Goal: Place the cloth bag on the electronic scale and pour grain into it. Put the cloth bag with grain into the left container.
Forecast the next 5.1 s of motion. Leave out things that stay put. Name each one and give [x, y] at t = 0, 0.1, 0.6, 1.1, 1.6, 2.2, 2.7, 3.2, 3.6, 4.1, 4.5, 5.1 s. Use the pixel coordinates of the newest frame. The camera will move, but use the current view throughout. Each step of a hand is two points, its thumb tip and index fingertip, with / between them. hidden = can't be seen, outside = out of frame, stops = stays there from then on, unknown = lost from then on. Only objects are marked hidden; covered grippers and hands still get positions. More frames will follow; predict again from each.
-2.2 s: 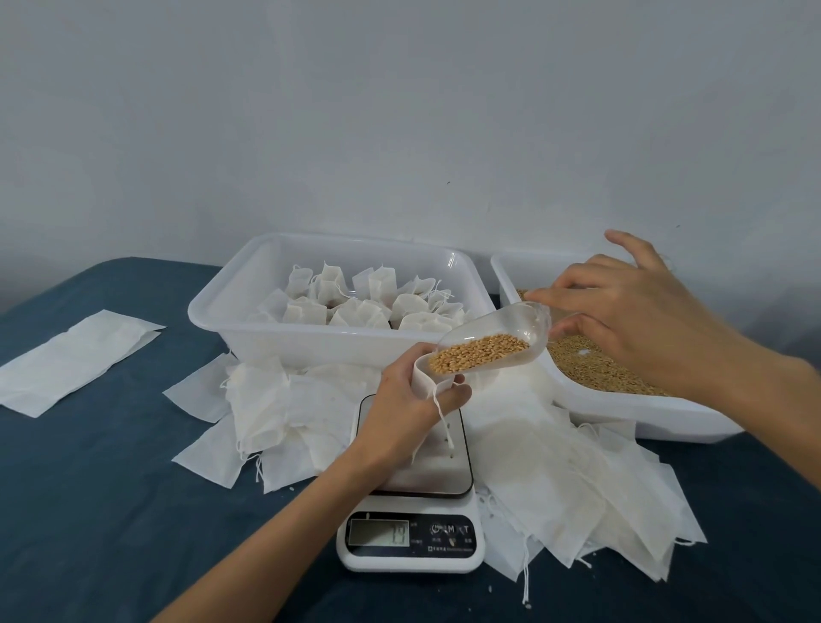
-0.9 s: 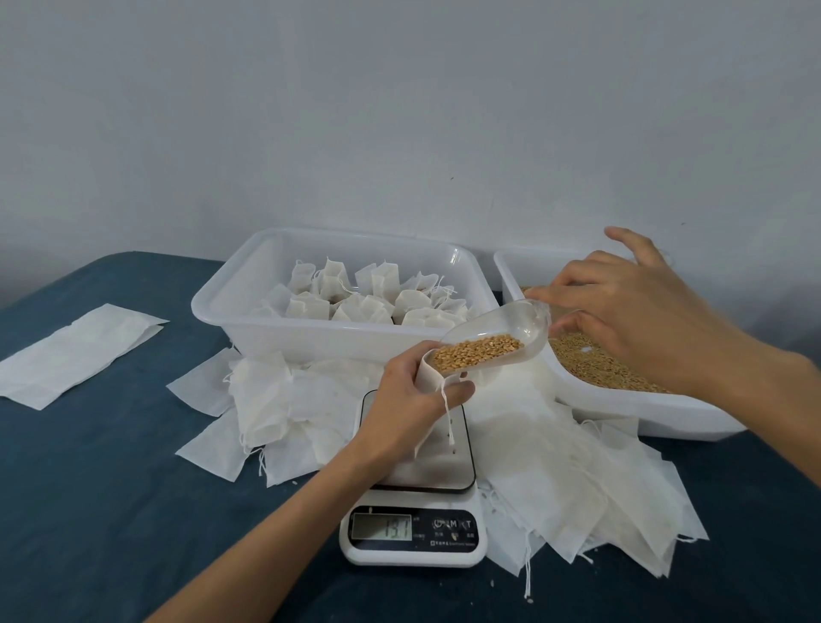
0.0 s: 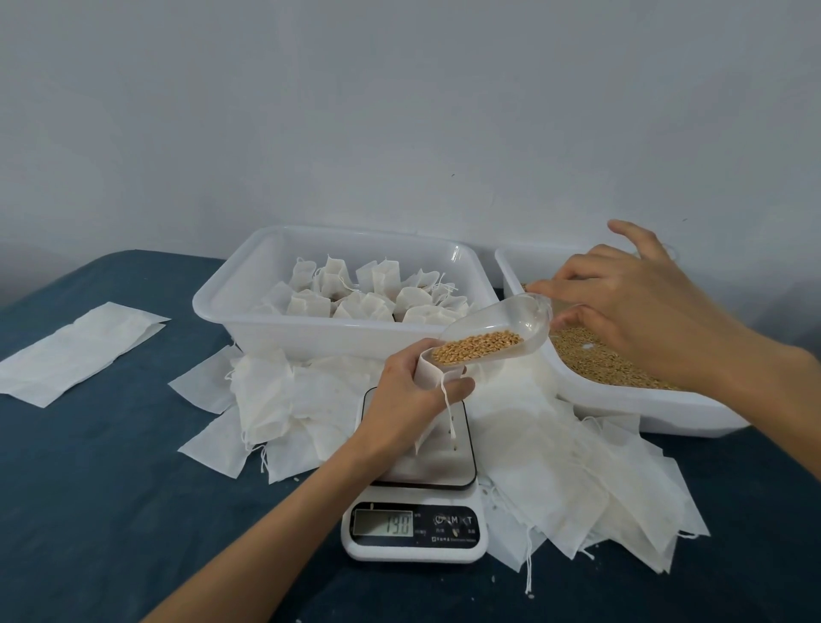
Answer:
clear plastic scoop: [504, 329] [504, 329] [503, 333] [503, 334] [582, 301] [592, 330] [602, 358] stops
white cloth drawstring bag: [435, 392] [435, 392] [435, 391] [434, 391] [437, 391] [432, 372] [280, 269] [272, 292] hidden hidden hidden hidden
white cloth drawstring bag: [540, 473] [540, 473] [540, 473] [540, 473] [540, 473] [540, 473] [540, 473] [540, 473] [540, 473] [540, 473] [524, 434] [459, 352]
left hand: [470, 383]/[464, 358] [470, 382]/[465, 359] [467, 381]/[464, 354] [469, 382]/[464, 354] [457, 367]/[464, 363] [438, 341]/[461, 340] [287, 228]/[290, 243] [263, 279]/[270, 276] [443, 364]/[447, 366] [519, 451]/[503, 403] [485, 393]/[471, 406] [427, 341]/[429, 362]
right hand: [563, 313]/[537, 289] [563, 314]/[537, 290] [563, 324]/[544, 303] [572, 326]/[544, 305] [604, 332]/[618, 326] [568, 316]/[574, 315] [470, 369]/[464, 369] [463, 376]/[455, 373] [514, 337]/[497, 335] [520, 334]/[503, 332] [525, 331]/[508, 330] [493, 358]/[489, 349]

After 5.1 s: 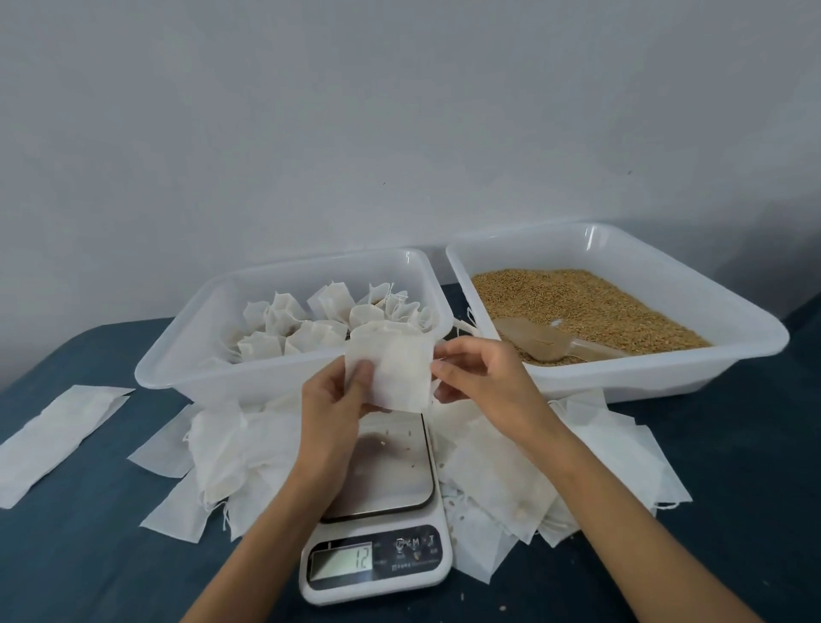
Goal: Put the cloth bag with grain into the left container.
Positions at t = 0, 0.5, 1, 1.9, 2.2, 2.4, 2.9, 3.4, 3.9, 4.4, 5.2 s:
white cloth drawstring bag: [391, 369] [407, 385] [395, 402] [401, 361] [397, 359] [397, 363] [402, 359] [404, 362] [394, 363] [397, 407] [383, 399]
left hand: [366, 362]/[376, 382] [405, 383]/[393, 376] [393, 373]/[403, 380] [385, 377]/[389, 368] [379, 372]/[381, 357] [386, 373]/[389, 358] [373, 366]/[377, 348] [373, 366]/[378, 350] [375, 360]/[360, 334] [431, 422]/[422, 369] [420, 396]/[408, 379]
right hand: [432, 365]/[427, 356] [410, 388]/[436, 396] [404, 388]/[407, 393] [425, 356]/[431, 364] [425, 363]/[433, 362] [426, 357]/[421, 356] [429, 350]/[421, 368] [430, 355]/[459, 403] [431, 346]/[453, 384] [356, 331]/[395, 417] [577, 361]/[582, 354]

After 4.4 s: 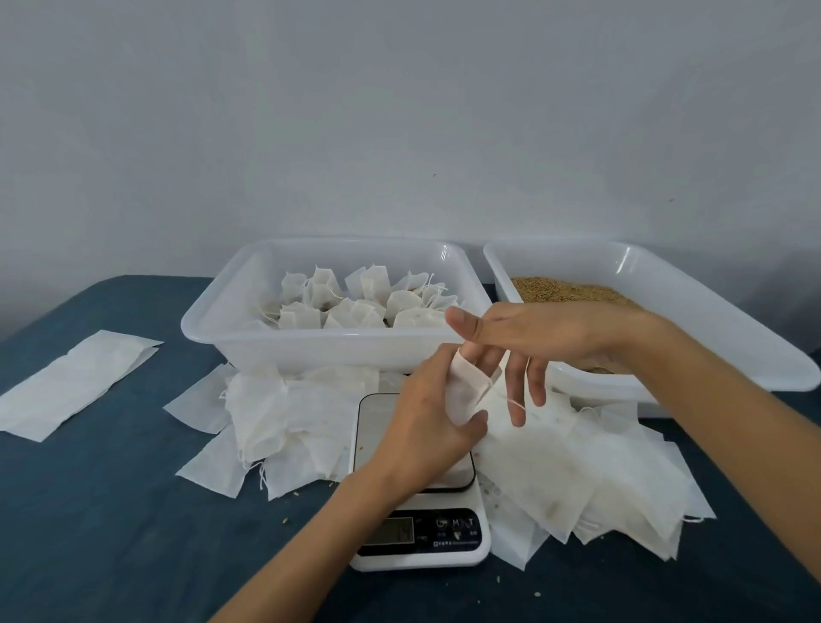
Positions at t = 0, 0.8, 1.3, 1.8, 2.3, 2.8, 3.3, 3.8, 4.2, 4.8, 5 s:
clear plastic scoop: [592, 349] [577, 348] [609, 301] [565, 323] [582, 318] [579, 299] [493, 311] [491, 320] [486, 325] stops
white cloth drawstring bag: [467, 389] [441, 382] [436, 372] [426, 368] [425, 368] [423, 369] [426, 373] [430, 376] stops
left hand: [481, 410]/[478, 358] [471, 385]/[463, 366] [465, 374]/[456, 354] [456, 372]/[447, 353] [457, 372]/[448, 353] [454, 372]/[445, 354] [458, 371]/[446, 353] [461, 375]/[450, 356] stops
right hand: [443, 311]/[457, 400] [609, 374]/[613, 368] [630, 307]/[651, 317] [584, 329]/[594, 323] [610, 332]/[612, 325] [609, 318]/[608, 314] [540, 307]/[522, 297] [560, 294]/[522, 282] [554, 293]/[518, 281] [543, 299]/[517, 281] [541, 297]/[515, 280]

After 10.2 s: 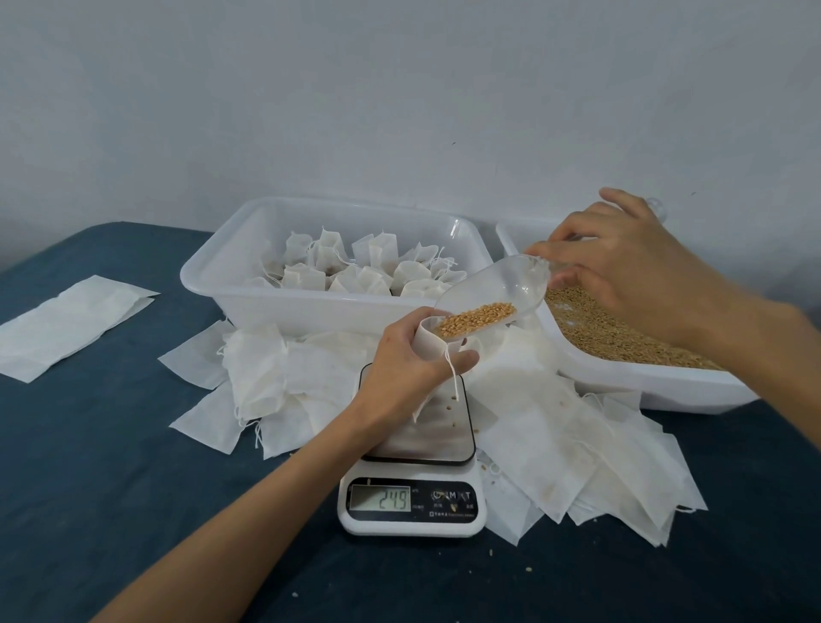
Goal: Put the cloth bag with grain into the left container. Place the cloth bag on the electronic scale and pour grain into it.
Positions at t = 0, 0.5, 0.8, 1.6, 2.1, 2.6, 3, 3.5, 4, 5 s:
clear plastic scoop: [495, 299] [494, 303] [557, 275] [600, 332] stops
white cloth drawstring bag: [436, 353] [436, 354] [437, 355] [432, 359] [374, 298] [260, 265] [257, 276] hidden hidden hidden
white cloth drawstring bag: [536, 452] [536, 452] [536, 452] [536, 452] [536, 452] [536, 452] [536, 452] [536, 452] [498, 369] [484, 375]
left hand: [476, 354]/[465, 320] [473, 353]/[460, 325] [471, 352]/[462, 328] [455, 340]/[463, 344] [373, 251]/[394, 269] [265, 236]/[279, 241] [278, 254]/[280, 256] [521, 411]/[510, 390] [479, 351]/[465, 368] [485, 362]/[481, 369]
right hand: [566, 272]/[537, 254] [557, 292]/[533, 278] [581, 301]/[584, 284] [517, 307]/[514, 319] [465, 369]/[460, 375] [464, 371]/[462, 378] [487, 347]/[483, 356] [553, 312]/[540, 319] [502, 337]/[502, 309] [488, 353]/[489, 364]

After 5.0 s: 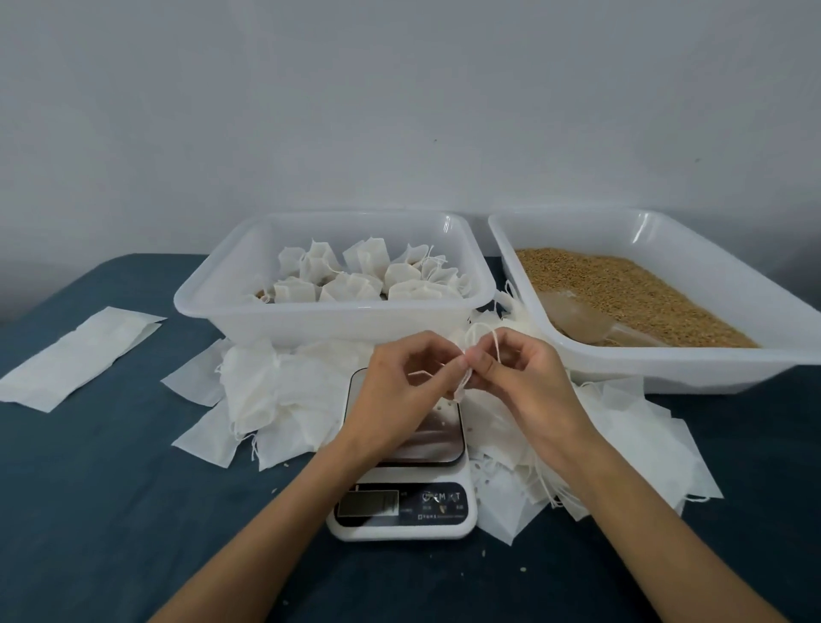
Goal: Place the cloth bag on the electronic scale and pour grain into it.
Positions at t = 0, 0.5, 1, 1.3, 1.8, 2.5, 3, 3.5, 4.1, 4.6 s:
clear plastic scoop: [580, 320] [580, 320] [580, 320] [580, 320] [580, 320] [580, 320] [580, 320] [580, 320] [583, 318] [634, 289]
white cloth drawstring bag: [464, 372] [456, 353] [455, 353] [455, 343] [461, 334] [467, 342] [467, 339] [430, 368] [396, 346] [397, 344]
left hand: [466, 360]/[463, 367] [433, 349]/[438, 355] [449, 344]/[437, 308] [432, 344]/[418, 303] [423, 337]/[411, 321] [430, 349]/[442, 345] [476, 370]/[442, 297] [470, 368]/[463, 343] [438, 342]/[422, 341] [435, 342]/[423, 338]
right hand: [467, 350]/[471, 360] [471, 352]/[454, 346] [483, 329]/[470, 340] [490, 329]/[495, 340] [497, 322]/[499, 347] [493, 317]/[487, 347] [467, 288]/[486, 318] [387, 289]/[428, 365] [605, 341]/[617, 327] [665, 298]/[678, 303]

